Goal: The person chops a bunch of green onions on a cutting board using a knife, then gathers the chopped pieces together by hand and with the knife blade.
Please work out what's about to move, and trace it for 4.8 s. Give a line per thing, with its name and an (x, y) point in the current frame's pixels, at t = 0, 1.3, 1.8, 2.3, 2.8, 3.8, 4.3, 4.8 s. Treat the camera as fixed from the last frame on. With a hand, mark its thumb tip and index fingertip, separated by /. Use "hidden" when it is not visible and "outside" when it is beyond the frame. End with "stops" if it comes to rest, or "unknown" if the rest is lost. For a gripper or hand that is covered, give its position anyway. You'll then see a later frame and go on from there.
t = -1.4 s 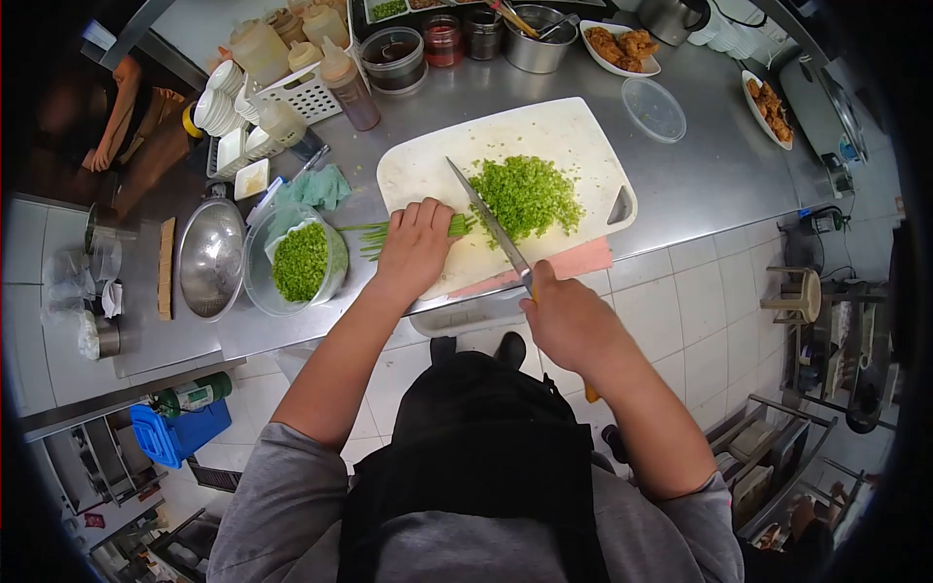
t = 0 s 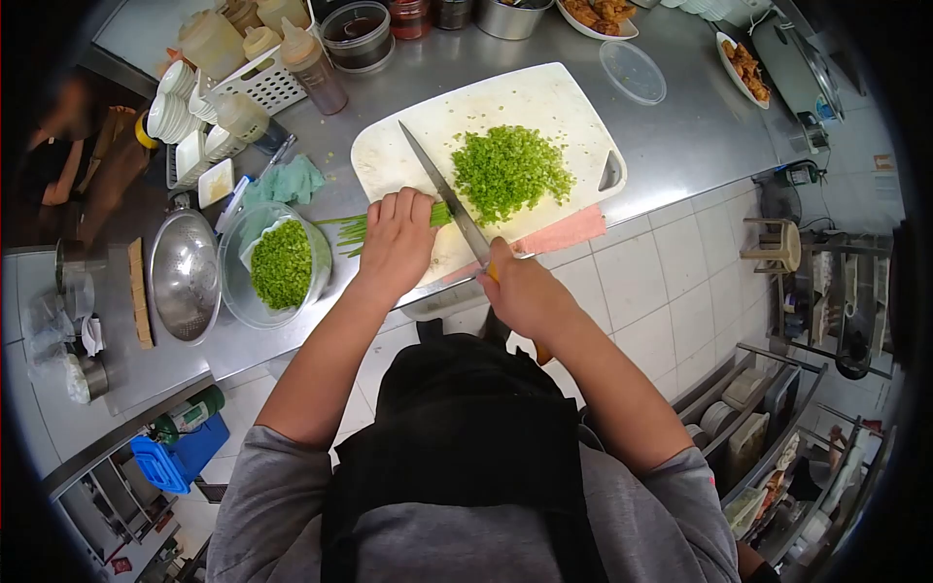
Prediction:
chef's knife with orange handle: (475, 240) (502, 248) (505, 242) (488, 221) (494, 250) (488, 236) (480, 251) (492, 268)
bunch of green onions: (391, 224) (409, 211) stops
left hand: (434, 226)/(429, 199) (444, 194)/(442, 188) (443, 197)/(441, 191) (443, 196)/(439, 190) (444, 195)/(438, 190) (441, 200)/(436, 190) stops
right hand: (480, 275)/(496, 254) (512, 285)/(529, 264) (509, 273)/(530, 260) (490, 256)/(510, 230) (503, 297)/(522, 278) (492, 268)/(510, 252) (491, 294)/(512, 277) (492, 302)/(511, 282)

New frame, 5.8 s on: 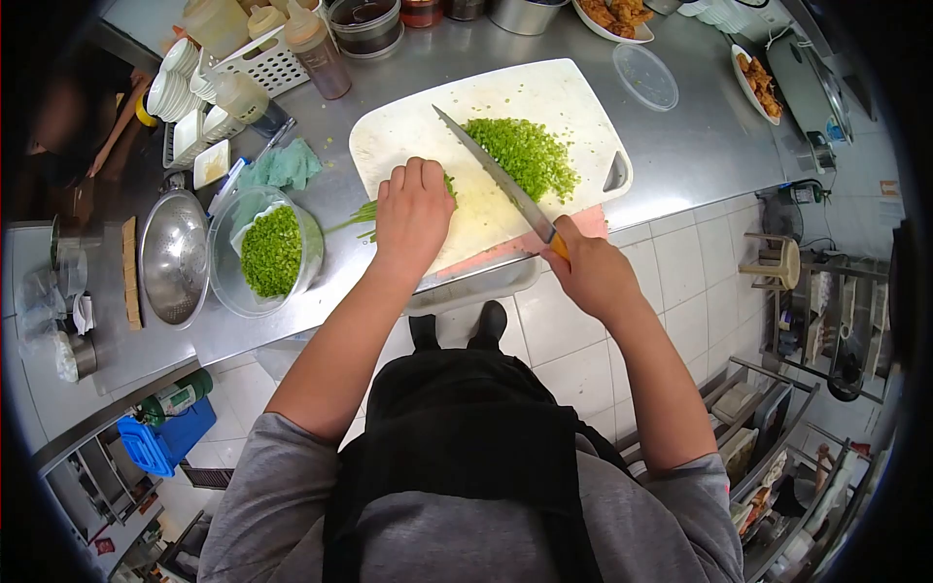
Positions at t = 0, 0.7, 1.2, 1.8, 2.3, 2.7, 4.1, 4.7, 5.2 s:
chef's knife with orange handle: (535, 219) (511, 223) (526, 214) (516, 241) (503, 212) (511, 223) (506, 243) (500, 242) (505, 252)
bunch of green onions: (402, 206) (433, 192) (429, 187) (428, 186) (426, 188) (434, 207) stops
left hand: (439, 186)/(435, 176) (464, 201)/(446, 171) (455, 203)/(446, 188) (448, 195)/(444, 185) (448, 197)/(443, 187) (455, 231)/(449, 215) (455, 223)/(461, 215) stops
right hand: (549, 249)/(563, 233) (523, 262)/(539, 246) (538, 238)/(551, 219) (528, 281)/(543, 257) (514, 243)/(530, 231) (524, 264)/(541, 246) (517, 286)/(535, 272) (515, 287)/(534, 267) (514, 296)/(530, 269)

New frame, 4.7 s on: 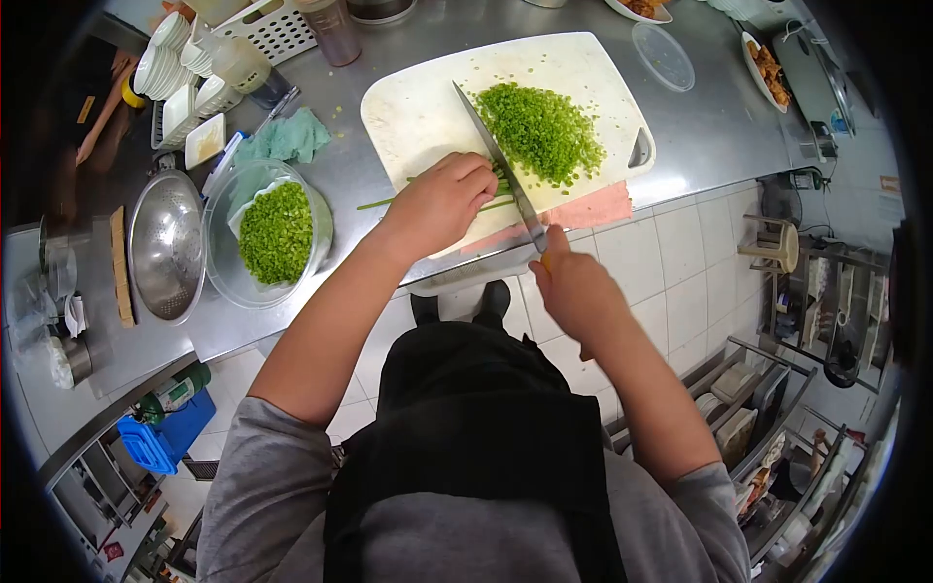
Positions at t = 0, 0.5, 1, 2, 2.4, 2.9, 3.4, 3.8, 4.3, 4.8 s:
chef's knife with orange handle: (529, 217) (534, 228) (555, 233) (535, 245) (518, 222) (518, 218) (540, 214) (530, 221) (532, 220) (541, 221)
right hand: (547, 265)/(564, 244) (546, 275)/(560, 246) (555, 266)/(569, 241) (539, 289)/(557, 264) (530, 274)/(545, 257) (525, 256)/(541, 237) (550, 254)/(565, 231) (545, 268)/(559, 239) (544, 264)/(559, 235) (549, 260)/(563, 236)

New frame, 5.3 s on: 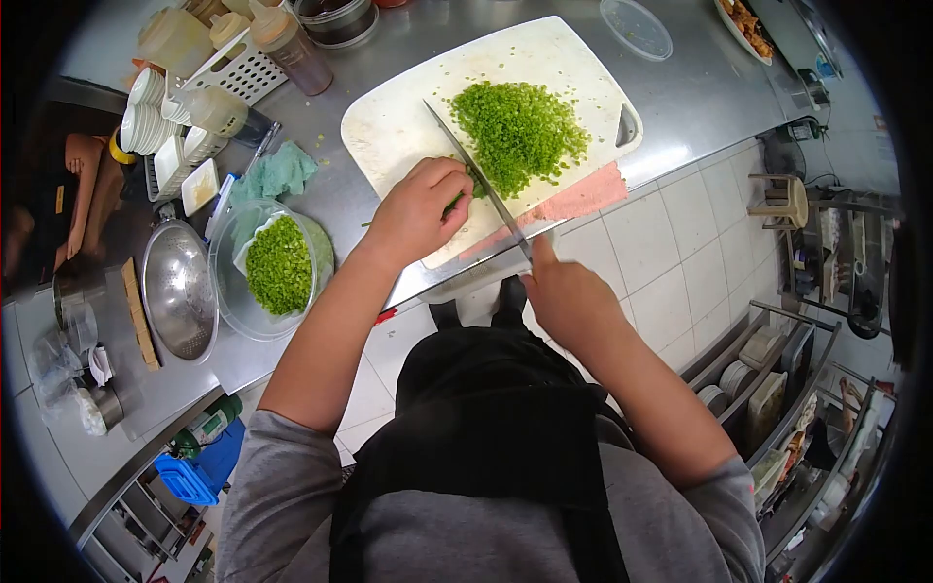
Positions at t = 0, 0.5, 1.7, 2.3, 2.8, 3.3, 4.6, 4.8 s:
chef's knife with orange handle: (516, 233) (528, 241) (527, 214) (519, 228) (519, 239) (497, 228) (487, 223) (506, 223)
right hand: (529, 280)/(544, 249) (546, 289)/(560, 262) (543, 248)/(558, 229) (533, 267)/(550, 240) (533, 289)/(554, 271) (514, 274)/(532, 247) (494, 261)/(513, 237) (519, 261)/(532, 232)

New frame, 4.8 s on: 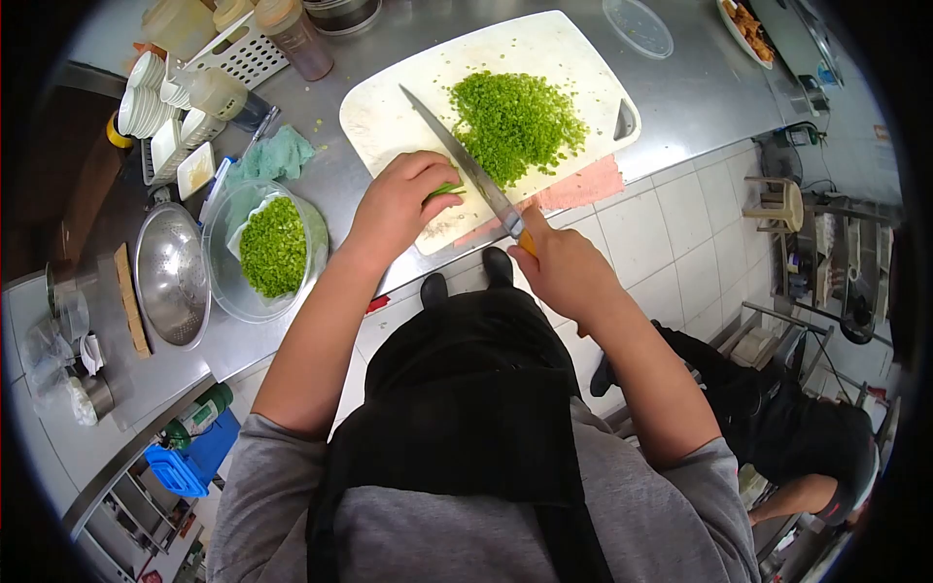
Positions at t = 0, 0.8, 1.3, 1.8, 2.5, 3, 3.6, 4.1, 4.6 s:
chef's knife with orange handle: (504, 211) (541, 166) (557, 202) (536, 174) (541, 198) (511, 178) (543, 204) (507, 190) (512, 203)
bunch of green onions: (436, 187) (470, 157) (465, 161) (461, 162) (457, 162) (459, 165) (454, 165) (451, 165) (444, 170)
left hand: (452, 194)/(451, 178) (487, 166)/(479, 150) (473, 165)/(470, 155) (472, 168)/(468, 159) (469, 165)/(470, 156) (469, 170)/(470, 157) (462, 169)/(461, 161) (460, 169)/(462, 161) (448, 177)/(448, 166)
right hand: (517, 249)/(530, 221) (560, 193)/(565, 173) (581, 243)/(588, 218) (554, 206)/(557, 175) (567, 239)/(573, 213) (531, 212)/(539, 190) (562, 241)/(572, 218) (526, 226)/(534, 199) (532, 248)/(545, 226)

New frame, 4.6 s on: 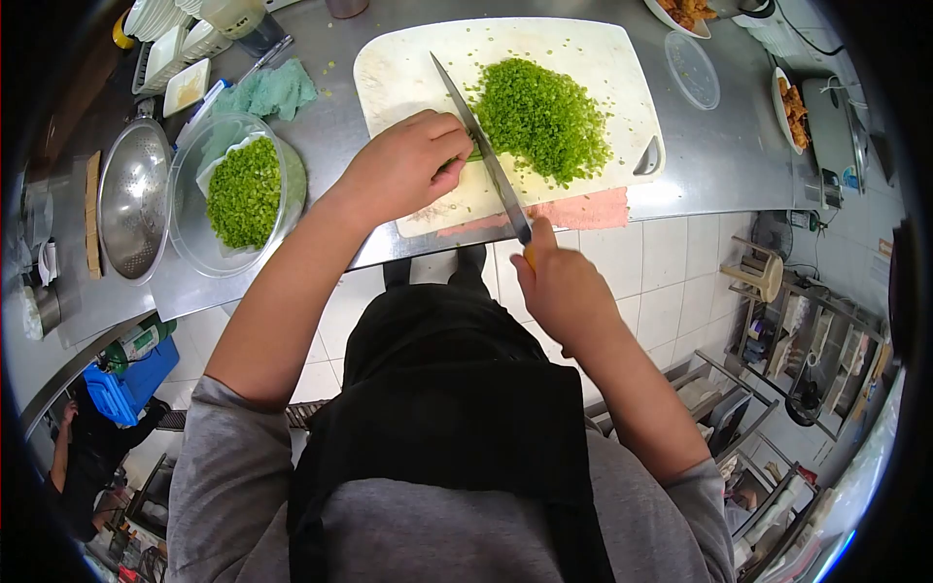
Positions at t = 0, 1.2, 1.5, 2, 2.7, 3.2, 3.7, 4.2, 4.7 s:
chef's knife with orange handle: (513, 210) (516, 229) (533, 211) (521, 236) (495, 231) (520, 268) (489, 249) (493, 248) (508, 219)
bunch of green onions: (453, 154) (446, 159) (447, 155) (442, 160) (436, 161) (433, 164) (429, 166) (426, 169) (437, 167)
left hand: (454, 163)/(458, 152) (451, 162)/(454, 153) (450, 167)/(455, 157) (446, 166)/(448, 158) (441, 165)/(449, 155) (437, 169)/(444, 157) (435, 171)/(443, 160) (435, 171)/(442, 161) (452, 167)/(457, 158)
right hand: (521, 262)/(541, 243) (520, 290)/(544, 266) (539, 250)/(561, 231) (523, 281)/(547, 257) (496, 284)/(518, 262) (521, 322)/(548, 302) (489, 308)/(511, 292) (488, 294)/(512, 276) (506, 264)/(532, 233)

